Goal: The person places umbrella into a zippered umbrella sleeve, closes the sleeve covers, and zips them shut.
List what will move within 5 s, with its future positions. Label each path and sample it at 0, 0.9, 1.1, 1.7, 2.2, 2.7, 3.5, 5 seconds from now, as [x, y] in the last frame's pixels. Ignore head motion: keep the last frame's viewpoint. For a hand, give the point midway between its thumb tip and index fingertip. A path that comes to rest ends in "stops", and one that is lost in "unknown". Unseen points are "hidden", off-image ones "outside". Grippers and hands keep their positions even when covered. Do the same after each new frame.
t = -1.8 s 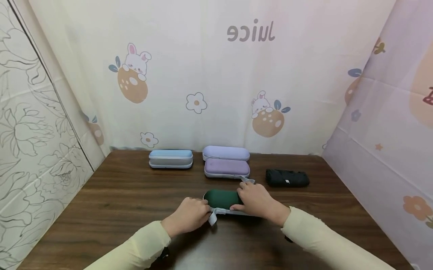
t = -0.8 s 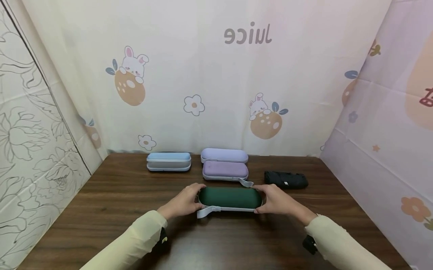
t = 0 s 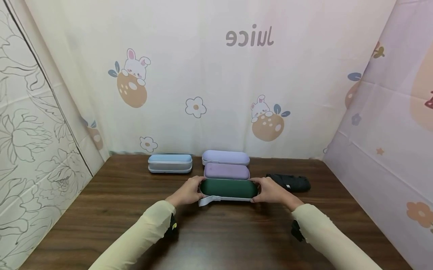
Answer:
light blue zippered case: [170, 164] [170, 164] [170, 164] [171, 163] [170, 166] [169, 168] [195, 178] [225, 217]
left hand: [212, 188] [179, 164] [173, 159] [176, 160] [175, 165] [175, 161] [206, 169] [236, 204]
right hand: [256, 191] [284, 184] [290, 186] [295, 187] stops

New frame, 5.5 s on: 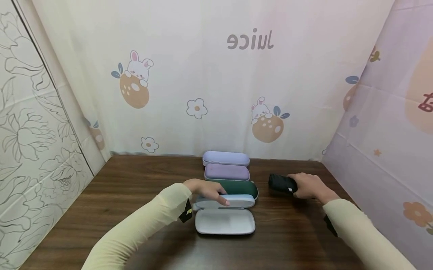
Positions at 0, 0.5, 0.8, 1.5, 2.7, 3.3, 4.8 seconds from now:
black folded umbrella: [290, 185] [287, 194] [285, 203] [257, 221] [230, 223] [230, 222] hidden
left hand: [236, 203] [236, 203] [236, 203] [237, 202] [240, 205] [240, 205] [236, 220]
right hand: [298, 187] [295, 195] [292, 203] [265, 219] [240, 224] [237, 222] [249, 219]

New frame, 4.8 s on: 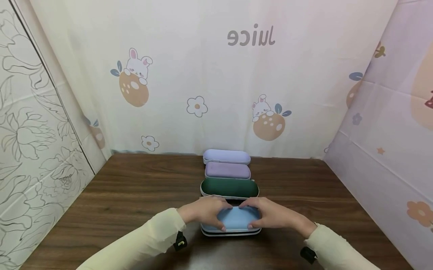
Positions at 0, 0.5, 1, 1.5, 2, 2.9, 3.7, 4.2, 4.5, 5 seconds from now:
light blue zippered case: [231, 221] [231, 223] [230, 229] [230, 230] [230, 229] [231, 228] [231, 223] [230, 230] stops
left hand: [236, 219] [235, 224] [232, 227] [232, 227] [232, 227] [232, 225] [235, 225] [240, 227] stops
right hand: [249, 218] [253, 207] [251, 219] [259, 223] [259, 219] [267, 226] [266, 219] [258, 209] [256, 208] [259, 214]

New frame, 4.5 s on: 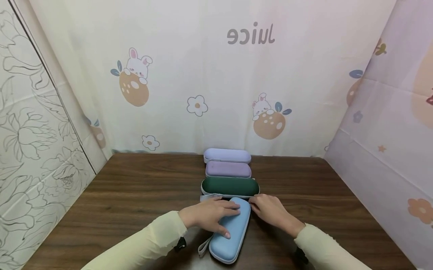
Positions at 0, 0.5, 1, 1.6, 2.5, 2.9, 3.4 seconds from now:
left hand: [242, 226] [241, 225] [243, 226] [232, 224] [229, 225] stops
right hand: [257, 206] [260, 212] [257, 231] [247, 220] [269, 230] [270, 228] [261, 245]

